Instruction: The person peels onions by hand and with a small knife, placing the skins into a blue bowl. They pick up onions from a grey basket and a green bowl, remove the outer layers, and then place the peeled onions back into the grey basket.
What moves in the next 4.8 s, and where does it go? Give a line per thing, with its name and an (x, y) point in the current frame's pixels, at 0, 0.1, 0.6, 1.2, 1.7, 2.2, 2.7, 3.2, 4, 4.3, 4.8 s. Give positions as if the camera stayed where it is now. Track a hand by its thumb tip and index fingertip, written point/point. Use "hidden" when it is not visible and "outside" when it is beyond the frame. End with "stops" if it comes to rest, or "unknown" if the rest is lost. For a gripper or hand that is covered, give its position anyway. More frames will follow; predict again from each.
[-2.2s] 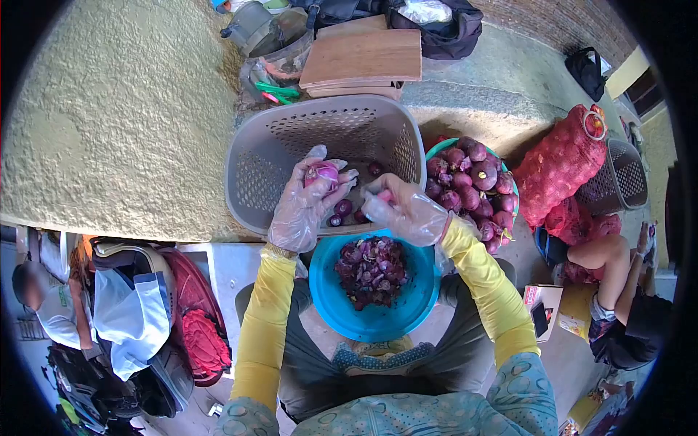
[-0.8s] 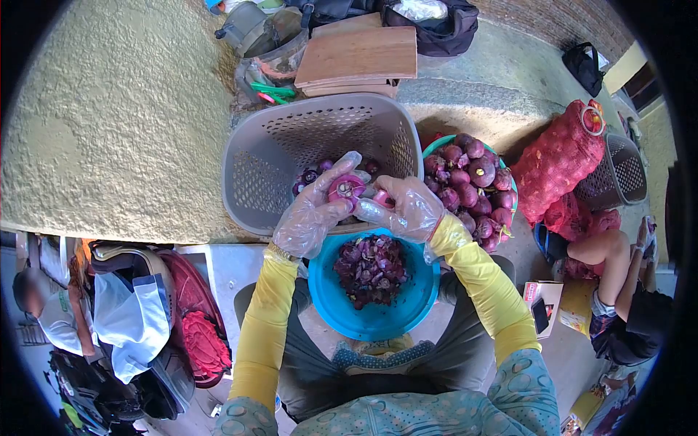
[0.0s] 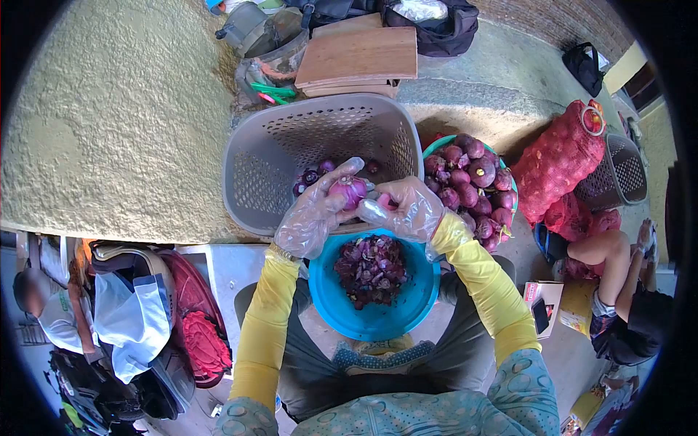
small pink-handled knife: (384, 201) (384, 208) (380, 202) (383, 196) (382, 197) (381, 204) (383, 196) (381, 204) (378, 218) (383, 197) (380, 202)
left hand: (344, 195)/(353, 168) (337, 186)/(352, 167) (328, 181)/(349, 165) (334, 183)/(356, 172) (334, 183)/(356, 169) (333, 183)/(355, 173) (333, 183)/(356, 170) (340, 184)/(357, 171) (337, 193)/(353, 168) (344, 206)/(353, 169) (348, 214)/(357, 171)
right hand: (364, 210)/(376, 209) (364, 218)/(377, 216) (359, 229)/(379, 205) (362, 213)/(384, 197) (362, 214)/(378, 194) (361, 226)/(372, 200) (362, 215)/(380, 194) (359, 215)/(375, 200) (354, 249)/(369, 219) (361, 215)/(378, 199) (362, 215)/(374, 209)

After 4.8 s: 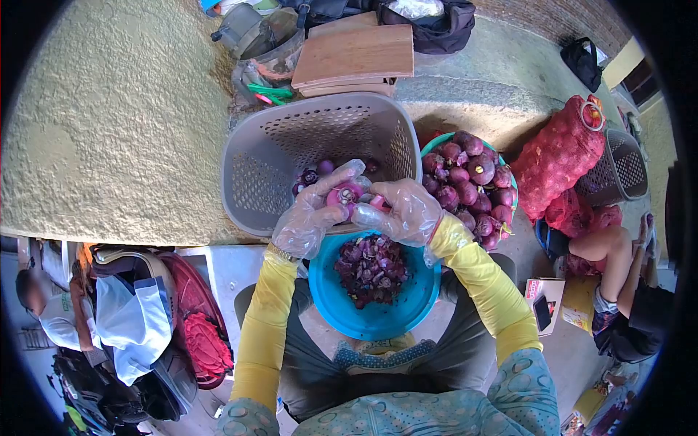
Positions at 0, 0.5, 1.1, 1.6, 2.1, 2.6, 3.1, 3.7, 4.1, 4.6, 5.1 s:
peeled bright purple onion: (345, 198) (342, 194) (345, 194) (347, 185) (345, 187) (345, 189) (346, 189) (343, 186) (345, 179) (323, 170) (323, 170)
small pink-handled knife: (377, 202) (374, 225) (378, 206) (390, 184) (381, 191) (378, 195) (380, 198) (370, 253) (370, 256) (395, 224) hidden
left hand: (345, 214)/(354, 171) (326, 184)/(347, 169) (344, 193)/(350, 171) (326, 187)/(340, 160) (340, 206)/(339, 164) (344, 213)/(345, 169) (344, 209)/(347, 171) (328, 183)/(341, 167) (330, 181)/(354, 194) (320, 177)/(338, 174) (328, 178)/(343, 176)
right hand: (359, 215)/(371, 208) (357, 241)/(377, 231) (353, 233)/(363, 211) (359, 201)/(369, 190) (361, 204)/(375, 198) (362, 208)/(375, 202) (359, 206)/(365, 219) (362, 274)/(377, 254) (370, 267)/(378, 255) (393, 236)/(392, 220) (474, 169)/(486, 156)

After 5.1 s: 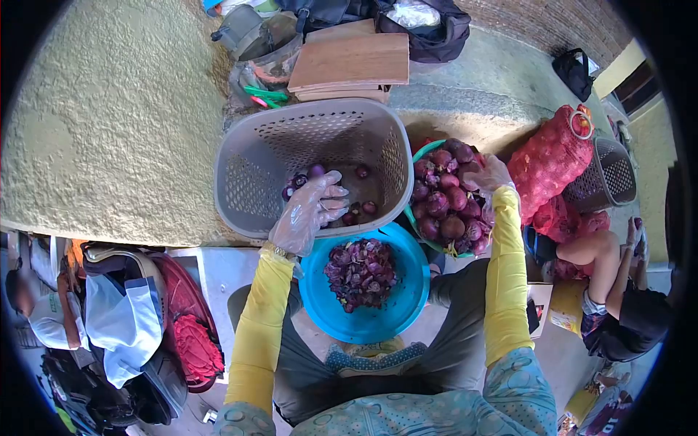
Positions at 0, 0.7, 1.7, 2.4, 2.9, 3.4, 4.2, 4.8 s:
small pink-handled knife: hidden hidden (406, 250) (408, 238) (395, 243) (385, 242) (379, 267) (381, 285)
large unpeeled red onion: (470, 175) (471, 177) (352, 219) (360, 224) (361, 231) (362, 233) (363, 273) (368, 305)
left hand: (323, 181)/(338, 179) (325, 182)/(339, 179) (364, 240)/(350, 193) (369, 241)/(356, 195) (370, 246)/(356, 200) (373, 244)/(357, 201) (374, 267)/(343, 225) (375, 293)/(347, 254)
right hand: (465, 175)/(476, 163) (468, 169)/(473, 164) (396, 208)/(394, 201) (409, 261)/(400, 251) (397, 266)/(396, 250) (386, 266)/(393, 235) (382, 296)/(397, 258) (382, 331)/(391, 285)

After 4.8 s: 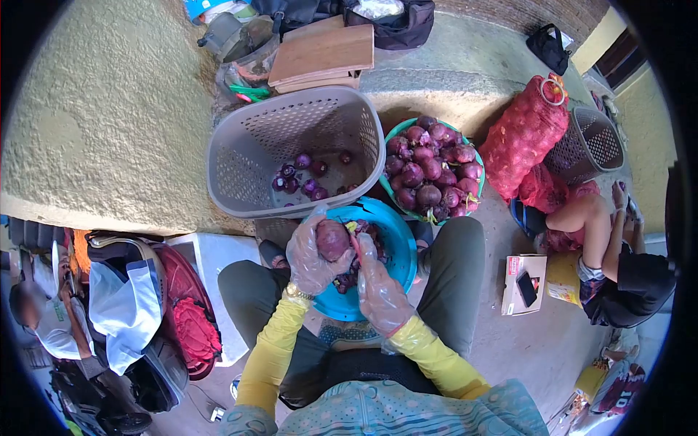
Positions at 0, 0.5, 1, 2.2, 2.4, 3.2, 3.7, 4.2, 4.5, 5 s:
small pink-handled knife: (357, 243) (355, 250) (359, 262) (337, 155) (342, 159) (349, 176) (346, 180) (346, 184) stops
large unpeeled red onion: (332, 240) (329, 239) (325, 236) (306, 170) (304, 174) (322, 186) (323, 190) (324, 193) (322, 193) (315, 192)
left hand: (353, 252)/(322, 214) (348, 248)/(320, 212) (343, 243)/(314, 211) (276, 157)/(303, 153) (279, 158)/(301, 157) (303, 160)/(338, 164) (309, 166)/(338, 171) (309, 170)/(334, 176) (306, 168)/(333, 173) (295, 171)/(318, 170)
right hand: (362, 289)/(365, 241) (364, 285)/(366, 244) (365, 295)/(367, 257) (347, 161)/(336, 177) (345, 162)/(334, 173) (335, 198)/(355, 177) (330, 207)/(355, 183) (330, 209)/(356, 187) (330, 207)/(356, 189) (332, 202)/(353, 190)

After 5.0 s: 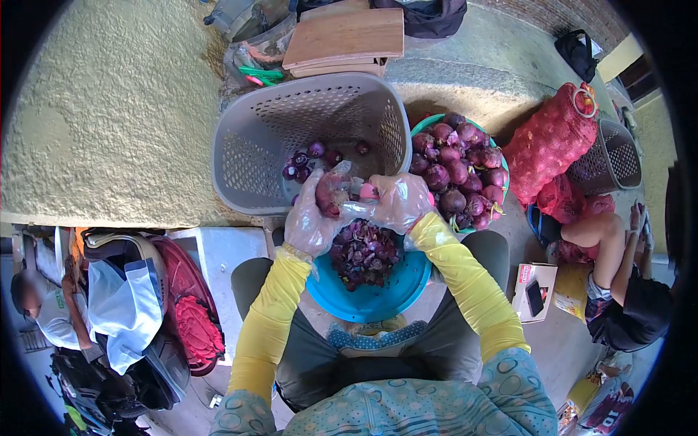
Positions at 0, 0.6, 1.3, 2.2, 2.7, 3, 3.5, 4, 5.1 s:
small pink-handled knife: (368, 192) (361, 196) (362, 197) (362, 196) (365, 193) (363, 194) (354, 194) (352, 194) (358, 192)
large unpeeled red onion: (333, 195) (331, 202) (333, 205) (334, 200) (331, 199) (327, 198) (317, 193) (320, 194) (327, 194)
left hand: (311, 170)/(338, 170) (316, 175)/(337, 173) (319, 177)/(342, 178) (316, 170)/(343, 167) (316, 173)/(341, 169) (312, 170)/(337, 166) (298, 166)/(327, 158) (305, 166)/(332, 161) (307, 169)/(333, 161)
right hand: (352, 208)/(376, 194) (342, 222)/(371, 199) (344, 227)/(371, 200) (342, 221)/(368, 203) (349, 213)/(366, 195) (372, 217)/(365, 195) (374, 206)/(354, 198) (366, 196)/(364, 217) (363, 210)/(365, 200)

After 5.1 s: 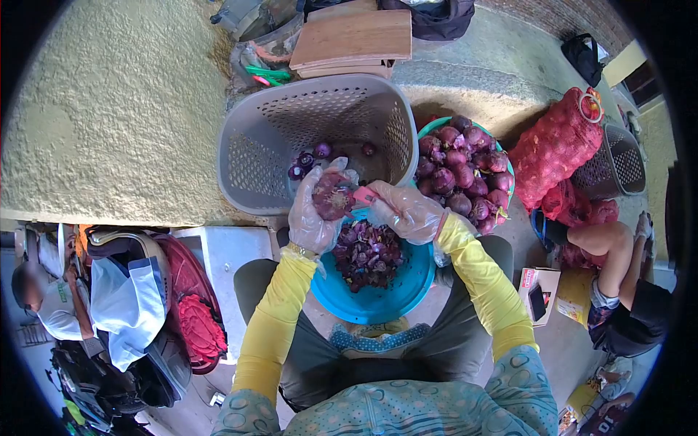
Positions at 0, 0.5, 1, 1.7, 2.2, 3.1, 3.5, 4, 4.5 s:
small pink-handled knife: (364, 195) (372, 198) (370, 200) (366, 203) (375, 199) (368, 202) (365, 209) (367, 205) (372, 208)
large unpeeled red onion: (333, 196) (344, 204) (343, 204) (340, 202) (348, 202) (344, 206) (339, 203) (342, 209) (343, 211)
left hand: (314, 171)/(340, 163) (328, 180)/(350, 178) (327, 178)/(349, 173) (317, 180)/(343, 170) (335, 178)/(367, 175) (328, 179)/(352, 175) (316, 181)/(333, 172) (331, 186)/(351, 179) (322, 182)/(349, 178)
right hand: (369, 213)/(371, 202) (360, 226)/(375, 201) (365, 223)/(365, 206) (341, 228)/(370, 210) (354, 228)/(385, 208) (349, 231)/(375, 206) (342, 222)/(369, 221) (345, 236)/(369, 209) (353, 229)/(376, 215)

